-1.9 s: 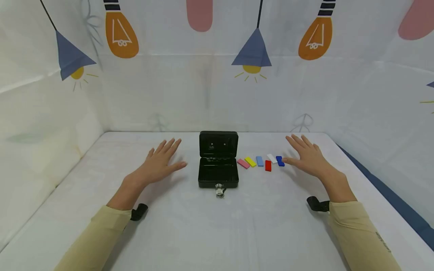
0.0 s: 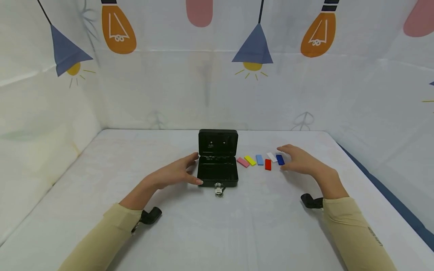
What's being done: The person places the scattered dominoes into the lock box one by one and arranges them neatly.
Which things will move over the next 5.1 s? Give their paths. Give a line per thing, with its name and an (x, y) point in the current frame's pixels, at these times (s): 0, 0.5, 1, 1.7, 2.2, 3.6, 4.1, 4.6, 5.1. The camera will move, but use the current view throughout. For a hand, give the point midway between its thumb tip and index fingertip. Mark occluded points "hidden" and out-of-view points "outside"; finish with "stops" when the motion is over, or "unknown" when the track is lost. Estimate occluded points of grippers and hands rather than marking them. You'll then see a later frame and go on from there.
dark blue domino: (280, 160) (280, 160) (280, 159) (279, 158) (275, 156) (248, 160) (239, 161) (231, 162) (223, 163)
right hand: (281, 160) (281, 161) (282, 162) (280, 159) (276, 157) (248, 162) (239, 163) (229, 163) (222, 165)

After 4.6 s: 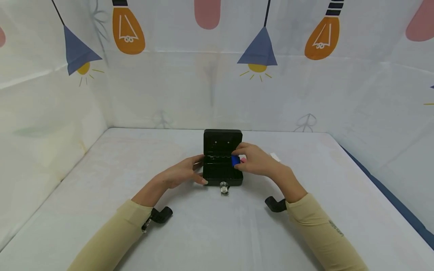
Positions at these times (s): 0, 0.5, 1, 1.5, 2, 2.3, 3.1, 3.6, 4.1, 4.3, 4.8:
dark blue domino: (235, 161) (228, 162) (218, 164) (213, 166) (210, 168) stops
right hand: (234, 162) (226, 164) (216, 166) (210, 169) (207, 169) (206, 169) (207, 169) (216, 164) (226, 160) (230, 159) (241, 156)

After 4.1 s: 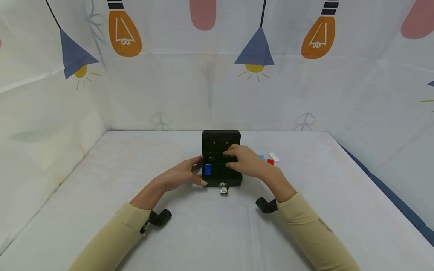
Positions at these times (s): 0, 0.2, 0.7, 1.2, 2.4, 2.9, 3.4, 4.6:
right hand: (225, 161) (229, 159) (239, 157) (255, 154) (277, 156) (276, 157) (275, 158) (270, 153)

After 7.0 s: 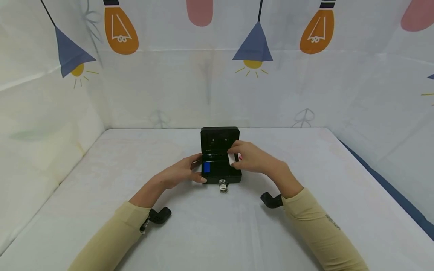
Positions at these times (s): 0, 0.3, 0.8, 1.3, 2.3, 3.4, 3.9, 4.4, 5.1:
white domino: (232, 158) (229, 160) (221, 162) (216, 164) (212, 167) stops
right hand: (230, 160) (227, 162) (219, 164) (214, 167) (210, 168) (219, 164) (224, 161) (232, 156) (240, 156)

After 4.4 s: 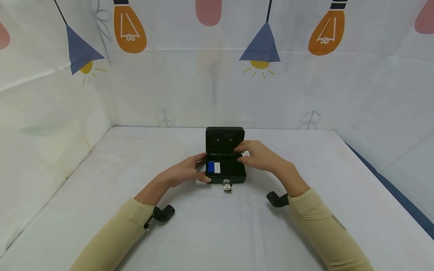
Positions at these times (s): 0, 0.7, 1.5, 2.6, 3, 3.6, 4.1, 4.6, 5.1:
right hand: (237, 156) (245, 156) (252, 160) (250, 160) (249, 161) (247, 160) (248, 160) (247, 159) (243, 160)

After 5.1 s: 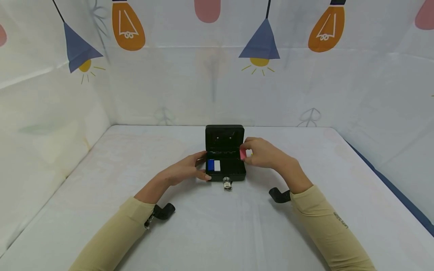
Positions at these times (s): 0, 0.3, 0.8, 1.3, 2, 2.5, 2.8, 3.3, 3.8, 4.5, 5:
pink domino: (243, 154) (239, 156) (232, 157) (228, 162) (224, 164) stops
right hand: (243, 158) (239, 158) (232, 159) (226, 165) (222, 166) (222, 167) (222, 166) (225, 163) (232, 157) (252, 151) (258, 152)

